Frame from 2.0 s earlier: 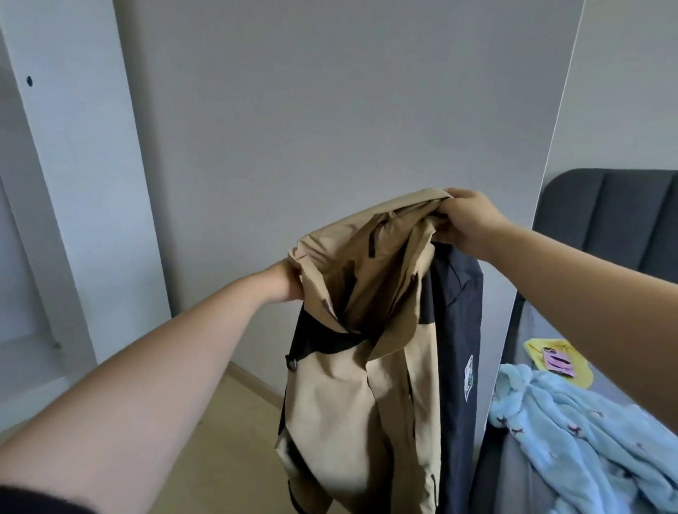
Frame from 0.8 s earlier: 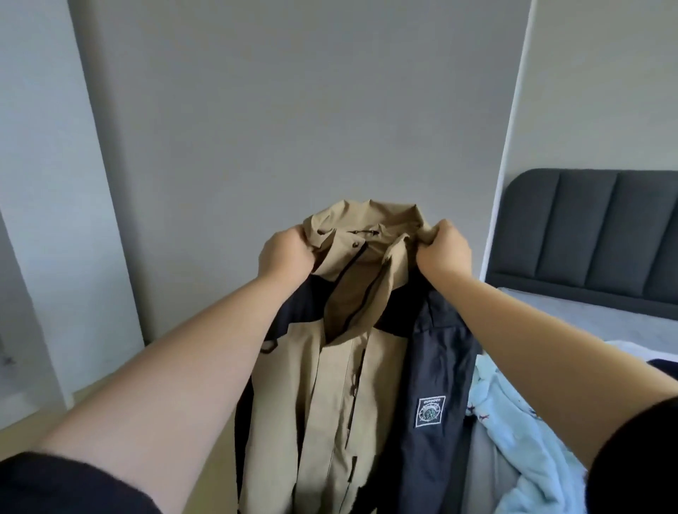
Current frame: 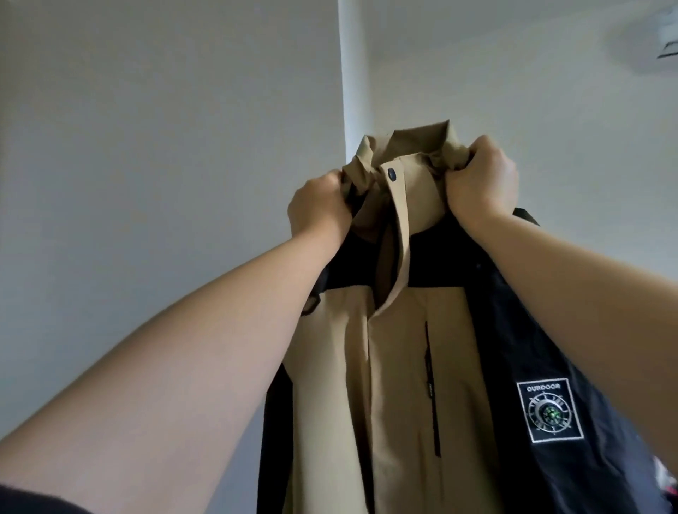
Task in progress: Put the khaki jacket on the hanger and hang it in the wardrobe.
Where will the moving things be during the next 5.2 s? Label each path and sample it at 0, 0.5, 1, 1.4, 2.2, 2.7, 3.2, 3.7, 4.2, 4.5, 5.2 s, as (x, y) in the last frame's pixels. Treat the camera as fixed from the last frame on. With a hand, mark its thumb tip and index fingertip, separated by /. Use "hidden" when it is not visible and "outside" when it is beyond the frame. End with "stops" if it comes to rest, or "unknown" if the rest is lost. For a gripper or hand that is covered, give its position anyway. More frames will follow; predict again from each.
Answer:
khaki and black jacket: (397, 382) outside outside outside outside outside outside outside outside outside outside
left hand: (340, 187)/(343, 194) (410, 432)/(405, 438) outside/(425, 496) outside outside outside outside outside outside outside outside
right hand: (464, 168)/(467, 163) (517, 427)/(520, 434) outside/(480, 498) outside outside outside outside outside outside outside outside

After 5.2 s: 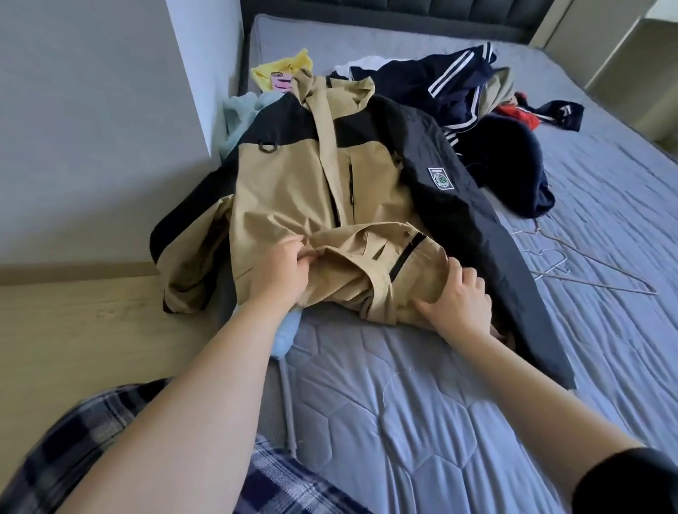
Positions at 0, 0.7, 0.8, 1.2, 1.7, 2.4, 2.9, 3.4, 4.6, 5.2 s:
khaki and black jacket: (334, 207) (341, 203) (341, 204) (344, 204) (358, 226) (357, 240) (355, 253) (356, 251) (354, 246) (361, 248)
pale pink wire hanger: (570, 264) (570, 264) (570, 264) (570, 264) (570, 264) (570, 264) (570, 264) (570, 264) (642, 285) (560, 157)
left hand: (308, 250)/(306, 243) (254, 239)/(245, 249) (259, 249)/(245, 229) (300, 269)/(320, 259) (326, 392)/(301, 379) (312, 316)/(324, 314) (375, 337)/(374, 312) (437, 324)/(431, 294) (451, 335)/(457, 306) (421, 289)/(416, 289)
right hand: (419, 298)/(451, 270) (391, 325)/(403, 314) (413, 342)/(414, 324) (467, 284)/(463, 289) (500, 382)/(491, 374) (418, 324)/(422, 323) (446, 335)/(452, 313) (532, 324)/(541, 326) (601, 288)/(597, 276) (519, 206)/(541, 162)

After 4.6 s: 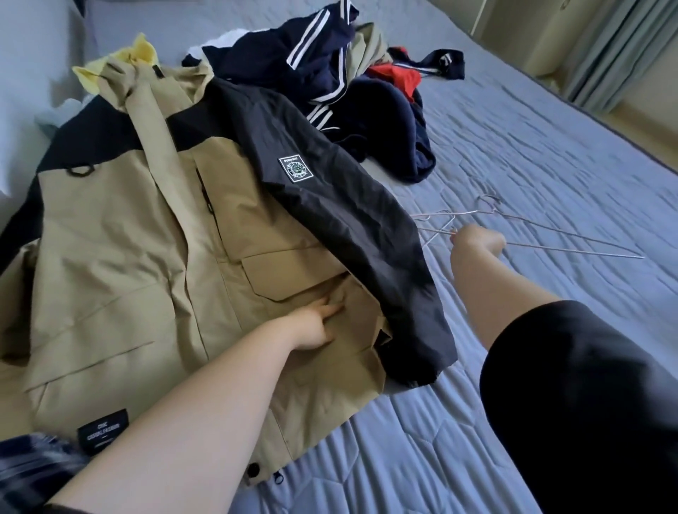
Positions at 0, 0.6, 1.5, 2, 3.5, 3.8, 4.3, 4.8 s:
khaki and black jacket: (207, 265) (198, 271) (203, 279) (209, 260) (202, 245) (208, 239) (219, 234) (215, 237)
pale pink wire hanger: (517, 232) (396, 122) (223, 255) (219, 263) (262, 229) (262, 229) (239, 179) (179, 159)
left hand: (334, 333)/(342, 299) (277, 299)/(282, 297) (224, 291)/(231, 286) (244, 286)/(248, 284) (160, 198)/(174, 188) (181, 146)/(174, 137) (177, 152)/(209, 176) (194, 227)/(213, 201)
right hand: (473, 247)/(475, 233) (352, 188)/(364, 135) (303, 285)/(330, 218) (461, 189)/(489, 181) (242, 179)/(247, 159) (251, 189)/(250, 170) (217, 113)/(208, 109) (178, 122)/(187, 130)

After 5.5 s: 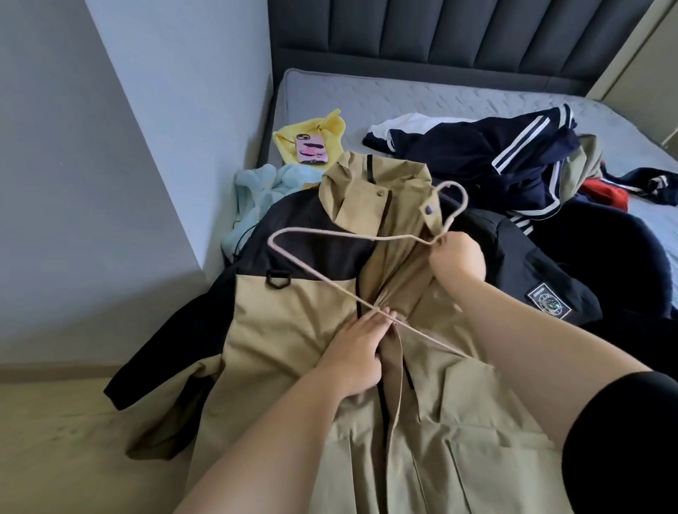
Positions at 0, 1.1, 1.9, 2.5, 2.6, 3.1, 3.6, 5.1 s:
khaki and black jacket: (392, 371) (387, 365) (384, 447) outside outside (358, 473) outside hidden
pale pink wire hanger: (400, 284) (404, 290) (401, 312) (316, 345) (262, 348) (229, 368) (216, 370) hidden
left hand: (373, 348)/(395, 307) (306, 253)/(304, 245) (274, 248)/(272, 266) (241, 353)/(237, 313) (213, 357)/(228, 345) (157, 405)/(178, 379) (103, 390)/(125, 369) unknown
right hand: (440, 245)/(438, 257) (451, 274)/(446, 286) (409, 266)/(433, 306) (281, 307)/(317, 342) (228, 309)/(266, 355) (439, 314)/(476, 266) (440, 214)/(430, 251) unknown

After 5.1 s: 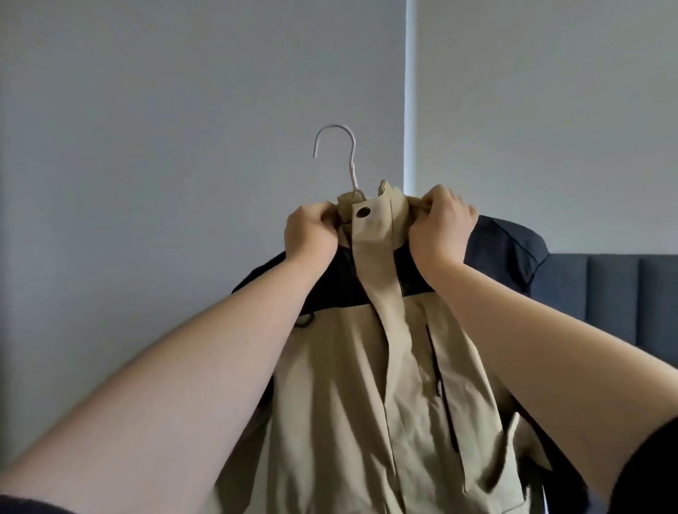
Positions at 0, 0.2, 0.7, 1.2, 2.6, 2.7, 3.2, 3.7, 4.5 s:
khaki and black jacket: (387, 387) (322, 379) (229, 461) (154, 471) outside outside outside outside outside
pale pink wire hanger: (371, 254) (307, 250) (228, 323) (154, 284) (227, 390) (221, 380) (241, 381) (263, 379) (277, 392)
left hand: (325, 214)/(337, 222) (273, 223)/(280, 226) (202, 299)/(189, 317) (113, 243)/(92, 275) (202, 350)/(178, 373) (195, 337)/(171, 364) (214, 344)/(194, 355) (209, 350)/(216, 362) (233, 370)/(218, 395)
right hand: (435, 211)/(425, 205) (364, 227)/(354, 225) (286, 278)/(280, 276) (235, 252)/(238, 270) (289, 345)/(292, 357) (279, 319)/(278, 334) (307, 355)/(314, 368) (343, 350)/(341, 360) (333, 346)/(327, 333)

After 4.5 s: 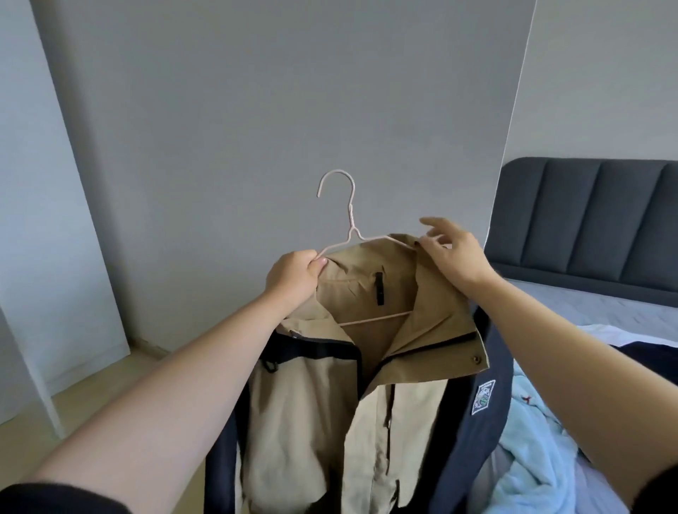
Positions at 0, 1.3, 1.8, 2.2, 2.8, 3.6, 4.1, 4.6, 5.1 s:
khaki and black jacket: (360, 403) (658, 355) outside outside outside outside outside outside outside
pale pink wire hanger: (358, 279) outside (592, 393) (557, 429) (550, 445) stops
left hand: (318, 254)/(307, 275) (567, 49)/(560, 63) (532, 376)/(520, 367) (534, 419)/(527, 404) outside outside outside outside outside
right hand: (422, 238)/(415, 225) outside outside (604, 509)/(575, 491) outside outside outside outside (589, 504)/outside

